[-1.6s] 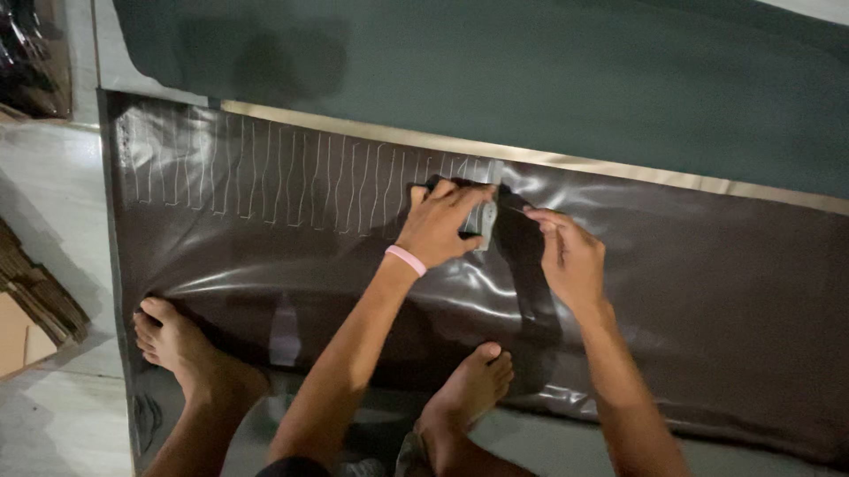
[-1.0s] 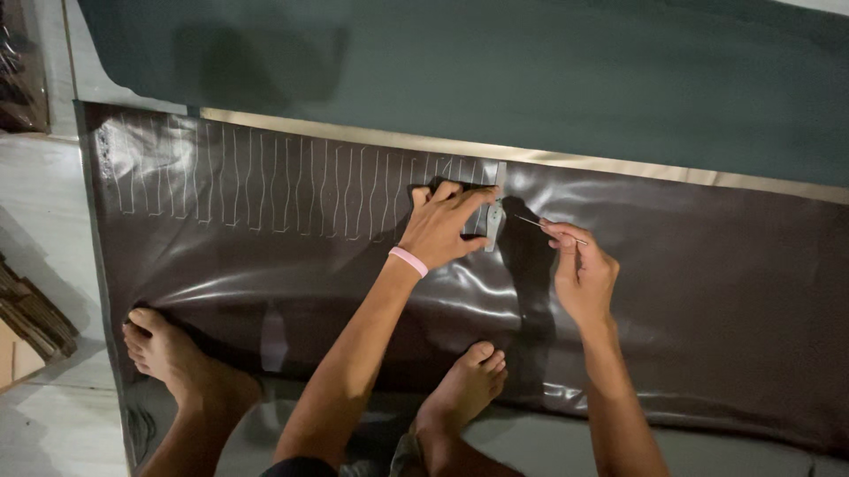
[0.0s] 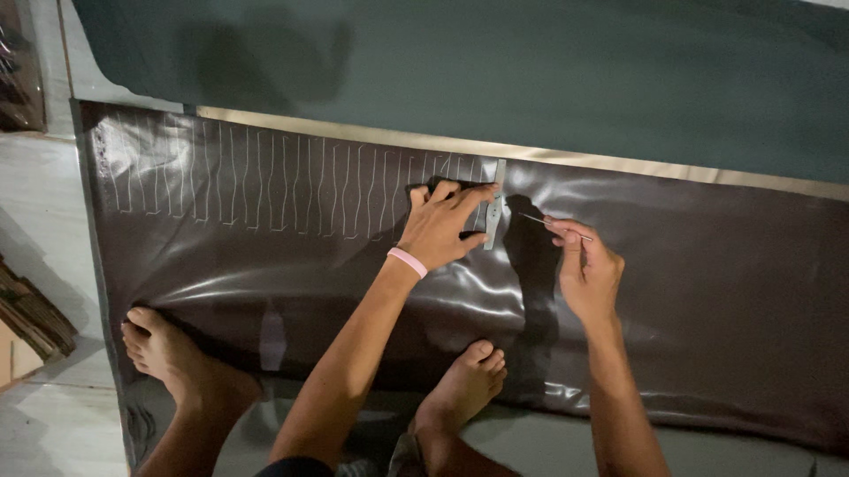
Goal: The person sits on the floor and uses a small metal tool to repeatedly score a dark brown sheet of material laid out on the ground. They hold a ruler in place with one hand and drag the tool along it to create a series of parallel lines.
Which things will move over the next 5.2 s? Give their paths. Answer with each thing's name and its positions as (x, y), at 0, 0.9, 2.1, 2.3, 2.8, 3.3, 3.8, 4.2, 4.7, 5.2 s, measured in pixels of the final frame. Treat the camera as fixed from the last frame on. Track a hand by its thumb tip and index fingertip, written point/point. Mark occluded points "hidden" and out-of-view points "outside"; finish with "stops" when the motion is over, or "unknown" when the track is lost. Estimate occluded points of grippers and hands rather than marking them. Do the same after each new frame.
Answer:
thin metal scribing tool: (556, 227) (536, 173) (526, 232) (526, 221) (548, 219) (568, 229) (569, 237) (596, 201) (506, 241) (529, 163)
left hand: (487, 242)/(495, 193) (492, 234)/(514, 206) (487, 233)/(498, 188) (486, 234)/(498, 187) (496, 240)/(509, 187) (502, 240)/(509, 184) (499, 242)/(506, 191) (513, 222)/(522, 190) (511, 247)/(518, 215) (518, 234)/(533, 203)
right hand: (569, 228)/(559, 219) (528, 202)/(523, 194) (535, 240)/(525, 229) (530, 227)/(523, 215) (559, 222)/(549, 214) (582, 231)/(571, 223) (583, 240)/(573, 232) (603, 210)/(593, 200) (512, 259)/(499, 251) (549, 174)/(532, 163)

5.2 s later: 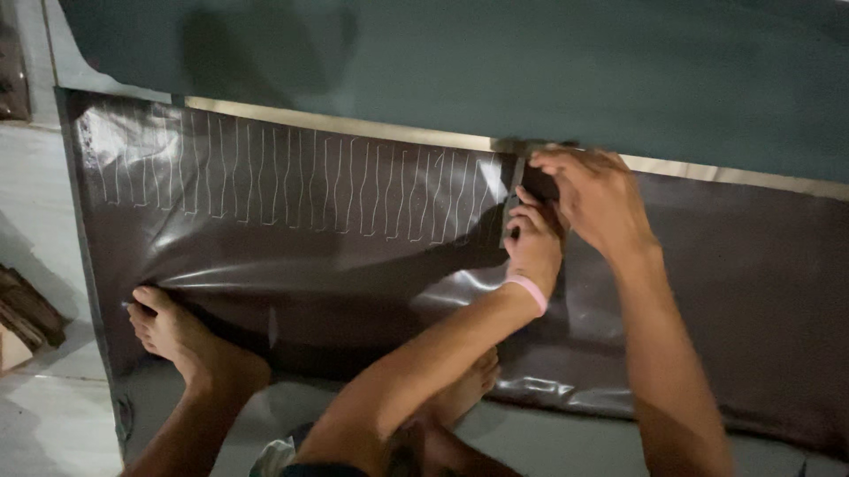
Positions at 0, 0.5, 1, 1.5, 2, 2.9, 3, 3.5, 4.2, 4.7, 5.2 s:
flat gray tapered ruler template: (512, 201) (517, 201) (515, 200) (517, 198) (532, 202) (527, 203) (528, 204) (522, 202) (527, 203) stops
thin metal scribing tool: (541, 158) (531, 262) (541, 246) (546, 214) (599, 231) (604, 229) (615, 226) (523, 238) (566, 166) (548, 266) (555, 243)
left hand: (525, 230)/(540, 199) (503, 231)/(518, 189) (506, 229)/(516, 187) (503, 236)/(514, 187) (523, 237)/(533, 187) (521, 236)/(529, 186) (517, 221)/(531, 189) (519, 232)/(532, 195) (531, 229)/(541, 197) (517, 229)/(527, 198) (518, 229)/(534, 186)
right hand: (561, 170)/(545, 159) (545, 275)/(530, 256) (552, 259)/(542, 245) (557, 228)/(549, 216) (612, 236)/(602, 227) (618, 233)/(609, 225) (623, 228)/(612, 219) (530, 250)/(523, 242) (584, 181)/(568, 168) (557, 280)/(547, 262) (567, 258)/(558, 246)

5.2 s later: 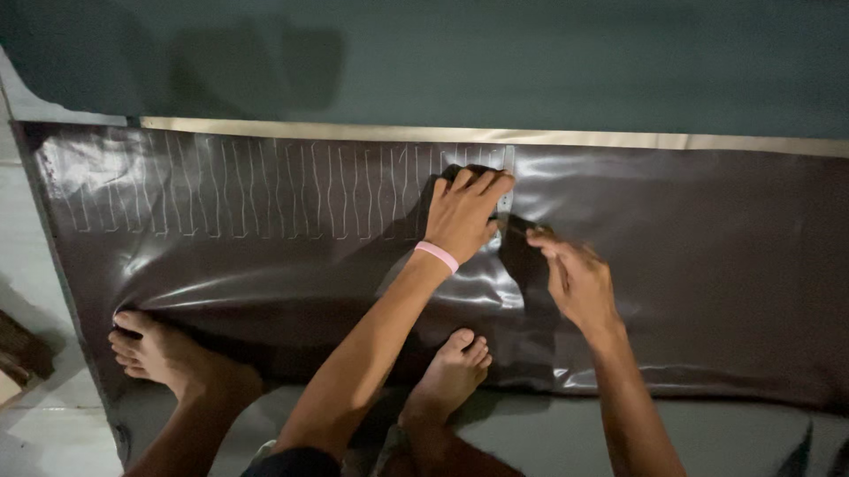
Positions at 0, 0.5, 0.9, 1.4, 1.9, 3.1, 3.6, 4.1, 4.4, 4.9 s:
flat gray tapered ruler template: (507, 195) (511, 196) (519, 198) (520, 198) (520, 199) (514, 195) (521, 193) (520, 195) (519, 196) (547, 225)
thin metal scribing tool: (535, 236) (547, 207) (578, 220) (577, 224) (600, 213) (554, 152) (544, 253) (554, 226) (554, 209) hidden
left hand: (498, 225)/(510, 181) (501, 230)/(512, 180) (516, 231)/(528, 182) (515, 231)/(526, 182) (509, 222)/(523, 184) (537, 220)/(542, 190) (513, 223)/(521, 181) (511, 223)/(520, 181) (512, 225)/(520, 181) (538, 261)/(558, 233)
right hand: (548, 250)/(537, 238) (555, 216)/(546, 205) (590, 223)/(580, 216) (588, 227)/(577, 219) (605, 215)/(594, 206) (560, 163)/(552, 153) (553, 266)/(542, 252) (563, 235)/(555, 225) (556, 214)/(548, 204) (645, 344)/(656, 348)

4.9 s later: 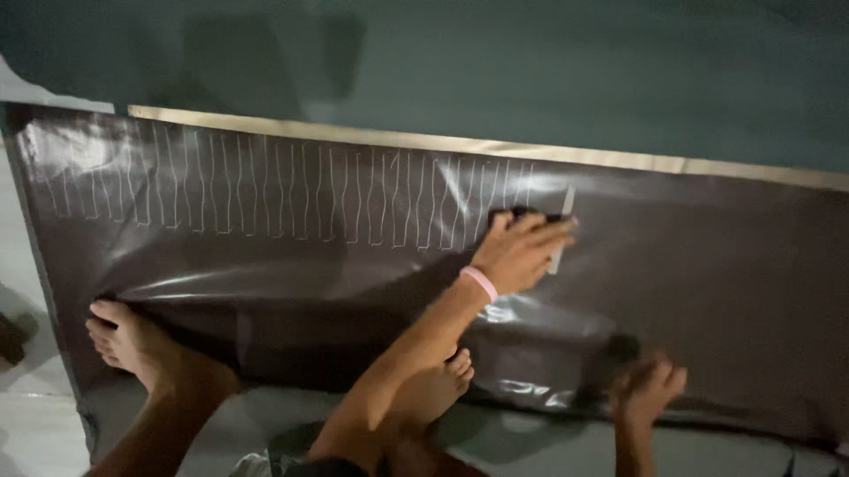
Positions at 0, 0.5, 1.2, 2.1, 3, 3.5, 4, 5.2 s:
flat gray tapered ruler template: (562, 229) (446, 225) (446, 225) (446, 225) (449, 192) stops
left hand: (546, 265)/(569, 239) (458, 306)/(465, 292) (459, 319)/(452, 311) (484, 364)/(485, 361) (439, 236)/(448, 185) (438, 237)/(447, 187) (440, 231)/(449, 189) (473, 215)/(474, 199)
right hand: (640, 354)/(650, 359) (571, 387)/(590, 379) (546, 332)/(564, 330) (448, 262)/(461, 217) (442, 245)/(460, 199) (441, 246)/(459, 200) (448, 232)/(481, 183) (497, 163)/(478, 153)

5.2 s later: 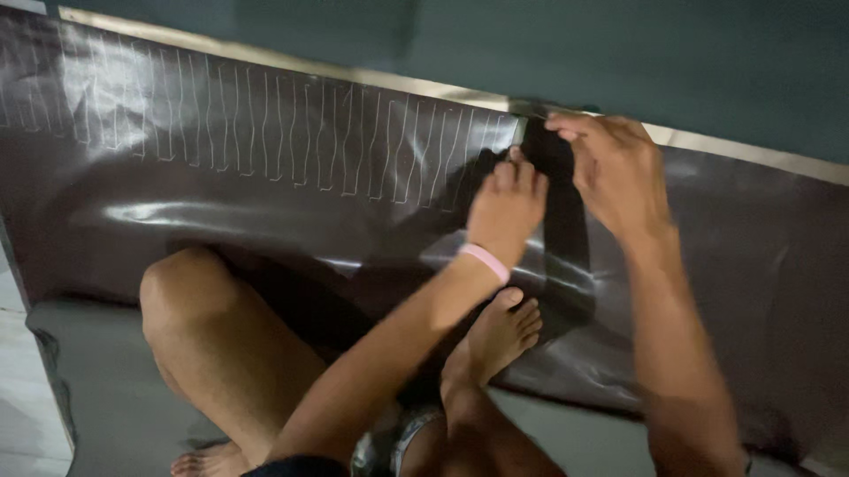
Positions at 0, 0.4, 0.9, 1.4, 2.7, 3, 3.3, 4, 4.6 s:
flat gray tapered ruler template: (512, 163) (513, 164) (514, 159) (512, 166) (529, 167) (531, 167) (529, 166) (515, 174) (518, 162)
thin metal scribing tool: (558, 121) (517, 230) (534, 217) (545, 179) (598, 196) (599, 194) (604, 187) (499, 212) (553, 121)
left hand: (526, 188)/(530, 170) (496, 201)/(523, 144) (492, 201)/(526, 142) (493, 203)/(521, 142) (516, 216)/(534, 155) (517, 214)/(534, 151) (510, 202)/(531, 149) (517, 221)/(525, 188) (537, 187)/(537, 163)
right hand: (575, 130)/(556, 118) (536, 245)/(520, 226) (550, 227)/(538, 216) (557, 192)/(548, 180) (609, 195)/(597, 187) (613, 194)/(599, 187) (618, 186)/(603, 178) (502, 232)/(495, 224) (572, 138)/(557, 124)

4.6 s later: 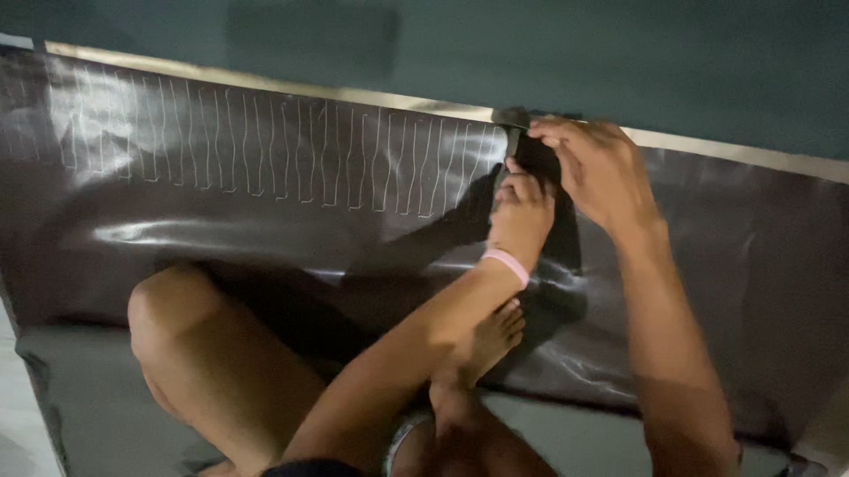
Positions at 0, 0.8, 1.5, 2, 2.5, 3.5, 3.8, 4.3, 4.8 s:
flat gray tapered ruler template: (508, 168) (515, 168) (515, 170) (534, 174) stops
thin metal scribing tool: (539, 129) (522, 230) (541, 189) (579, 184) (593, 190) (613, 161) (522, 203) (564, 122) (547, 212)
left hand: (527, 192)/(526, 169) (502, 202)/(519, 158) (501, 205)/(520, 147) (519, 219)/(538, 153) (520, 216)/(536, 154) (511, 200)/(538, 159) (518, 210)/(525, 190) (525, 210)/(543, 174) (514, 206)/(536, 159)
right hand: (557, 144)/(543, 131) (536, 246)/(523, 235) (544, 200)/(538, 186) (595, 189)/(585, 179) (606, 192)/(595, 184) (627, 167)/(613, 165) (532, 220)/(517, 215) (572, 133)/(566, 131) (564, 237)/(548, 202)

